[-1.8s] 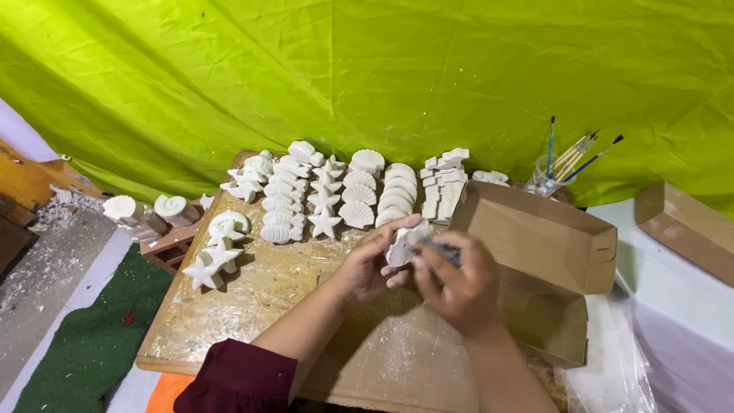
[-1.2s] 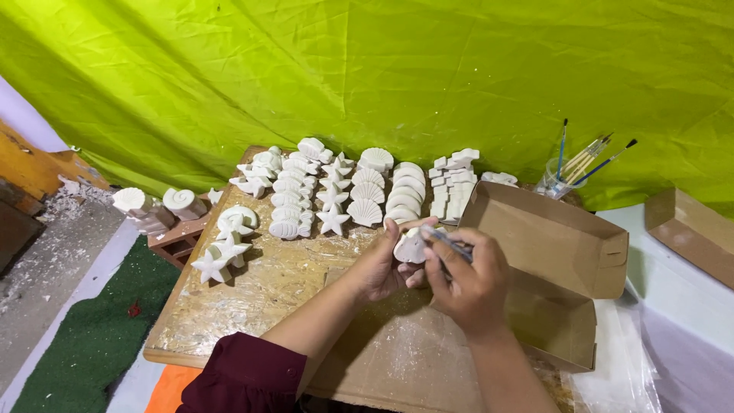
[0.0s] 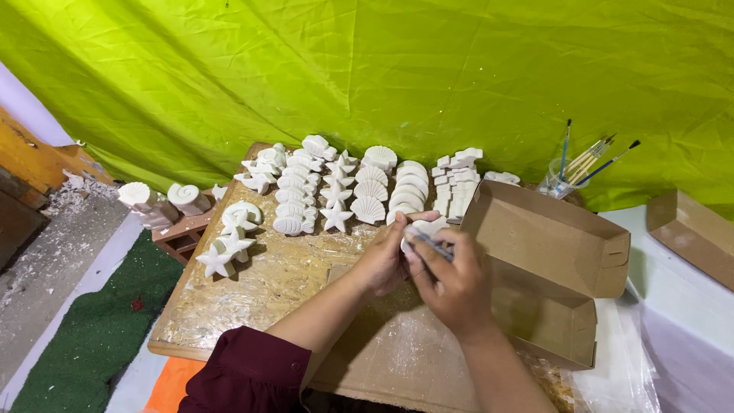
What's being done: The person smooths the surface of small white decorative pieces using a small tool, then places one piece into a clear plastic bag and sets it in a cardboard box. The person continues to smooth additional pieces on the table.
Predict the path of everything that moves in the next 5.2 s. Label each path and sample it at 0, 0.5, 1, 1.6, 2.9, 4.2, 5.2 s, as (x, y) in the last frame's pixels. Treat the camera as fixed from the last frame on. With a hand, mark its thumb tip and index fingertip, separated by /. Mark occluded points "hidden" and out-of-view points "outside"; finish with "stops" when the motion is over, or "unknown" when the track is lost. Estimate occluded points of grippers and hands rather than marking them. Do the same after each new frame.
small folded gray sandpaper tool: (428, 241) (434, 238) (434, 240) (428, 244) (437, 243) (447, 236) (452, 231)
right hand: (413, 254)/(414, 242) (422, 252)/(424, 241) (421, 254)/(421, 241) (415, 259)/(417, 249) (422, 256)/(423, 245) (437, 244)/(438, 237) (441, 243)/(440, 233)

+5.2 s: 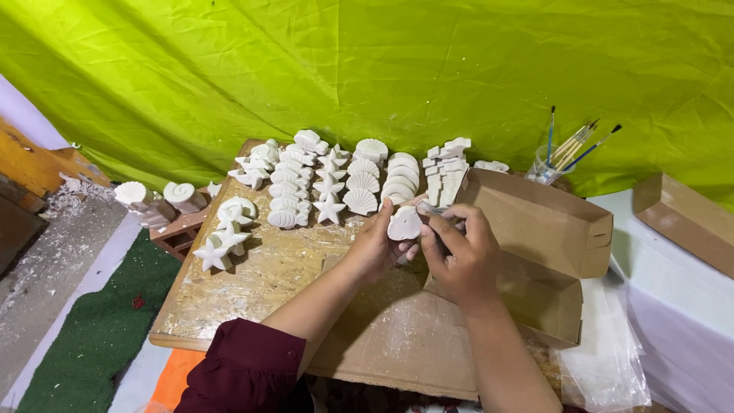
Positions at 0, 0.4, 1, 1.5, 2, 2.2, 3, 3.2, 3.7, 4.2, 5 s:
small folded gray sandpaper tool: (437, 216) (431, 221) (441, 214) (443, 216) (439, 219) (436, 221) (422, 231) (445, 213) (441, 213) (436, 216) (426, 227)
right hand: (426, 227)/(426, 218) (422, 229)/(423, 223) (433, 224)/(433, 215) (433, 224)/(438, 217) (426, 231)/(429, 225) (426, 232)/(426, 225) (407, 243)/(408, 234) (436, 227)/(438, 221) (430, 227)/(433, 220) (422, 228)/(425, 222) (414, 237)/(414, 232)

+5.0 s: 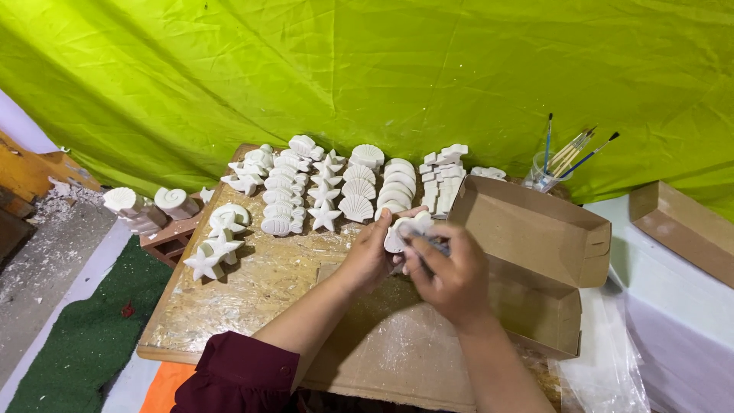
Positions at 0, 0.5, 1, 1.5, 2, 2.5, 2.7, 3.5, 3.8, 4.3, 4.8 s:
white plaster seahorse-like figure: (405, 232) (399, 225) (398, 225) (398, 222) (398, 222) (400, 224) (401, 226) (399, 225) (399, 231) (399, 210) (401, 214)
small folded gray sandpaper tool: (423, 237) (427, 231) (430, 229) (414, 241) (413, 241) (416, 240) (410, 244) (412, 242) (429, 226) (417, 238) (413, 237)
left hand: (389, 210)/(417, 212) (378, 206)/(410, 206) (379, 204)/(411, 206) (376, 201)/(406, 201) (378, 202)/(406, 202) (380, 203)/(412, 203) (382, 201)/(413, 201) (380, 207)/(412, 204) (384, 209)/(414, 209) (378, 208)/(396, 187) (381, 211)/(399, 195)
right hand: (411, 247)/(411, 242) (416, 242)/(418, 235) (421, 238)/(422, 232) (401, 252)/(403, 245) (401, 254)/(403, 247) (403, 252)/(406, 247) (399, 255)/(403, 250) (397, 249)/(400, 245) (419, 238)/(423, 235) (417, 243)/(417, 244) (413, 241)/(413, 242)

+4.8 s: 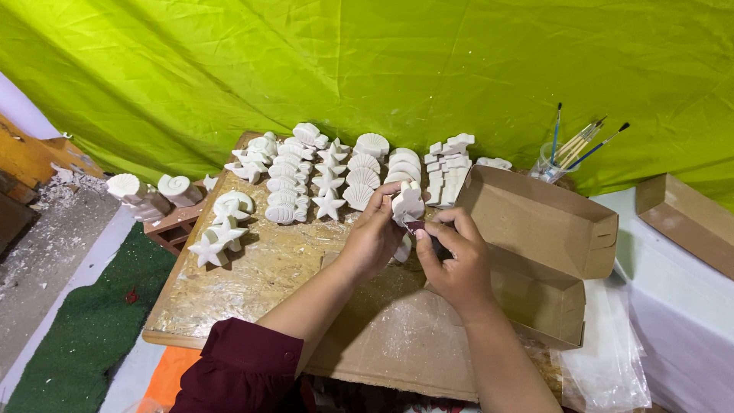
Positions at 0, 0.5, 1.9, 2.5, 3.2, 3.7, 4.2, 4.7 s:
white plaster seahorse-like figure: (407, 203) (409, 204) (401, 210) (405, 219) (403, 223) (407, 226) (398, 218) (405, 215)
small folded gray sandpaper tool: (419, 226) (419, 226) (450, 230) (424, 224) (428, 222) (442, 213) (458, 214) (454, 211)
left hand: (386, 200)/(405, 184) (388, 201)/(408, 186) (374, 196)/(404, 185) (375, 193)/(422, 186) (368, 192)/(424, 192) (374, 196)/(428, 200) (391, 195)/(417, 190) (397, 201)/(414, 178)
right hand: (419, 230)/(419, 231) (422, 227)/(419, 229) (451, 240)/(448, 231) (412, 233)/(413, 231) (418, 230)/(417, 226) (435, 222)/(434, 219) (454, 222)/(456, 223) (452, 220)/(455, 224)

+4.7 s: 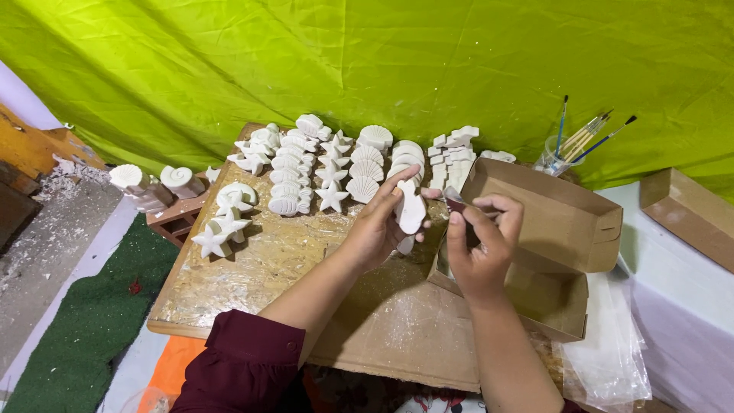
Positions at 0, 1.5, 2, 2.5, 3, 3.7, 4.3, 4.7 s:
small folded gray sandpaper tool: (459, 202) (413, 219) (416, 218) (419, 219) (423, 218) (417, 225) (419, 225) (423, 217)
left hand: (401, 191)/(419, 169) (362, 179)/(402, 165) (361, 181)/(402, 167) (370, 184)/(413, 171) stops
right hand: (457, 211)/(459, 216) (402, 231)/(404, 225) (404, 231)/(406, 223) (404, 229)/(406, 225) (410, 227)/(412, 222) (407, 237)/(408, 227) (407, 235)/(410, 228) (413, 228)/(415, 220)

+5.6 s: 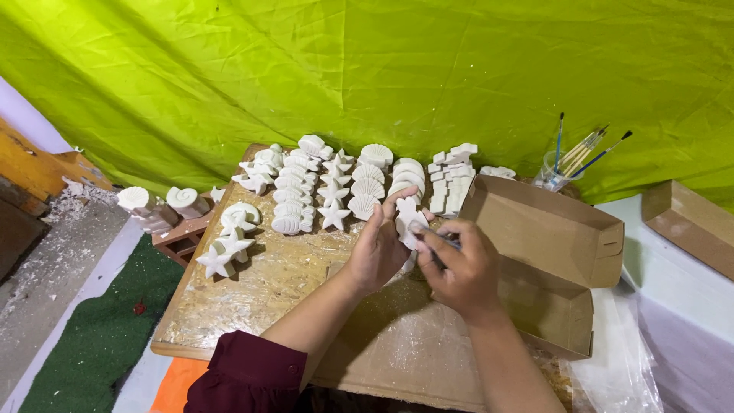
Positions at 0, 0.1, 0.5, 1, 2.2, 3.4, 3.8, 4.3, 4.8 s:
left hand: (376, 207)/(417, 191) (382, 206)/(418, 188) (400, 222)/(418, 192) (405, 217)/(418, 185) (393, 213)/(413, 184) (387, 210)/(410, 184) (390, 209)/(416, 182) (395, 209)/(422, 187) (369, 201)/(404, 187)

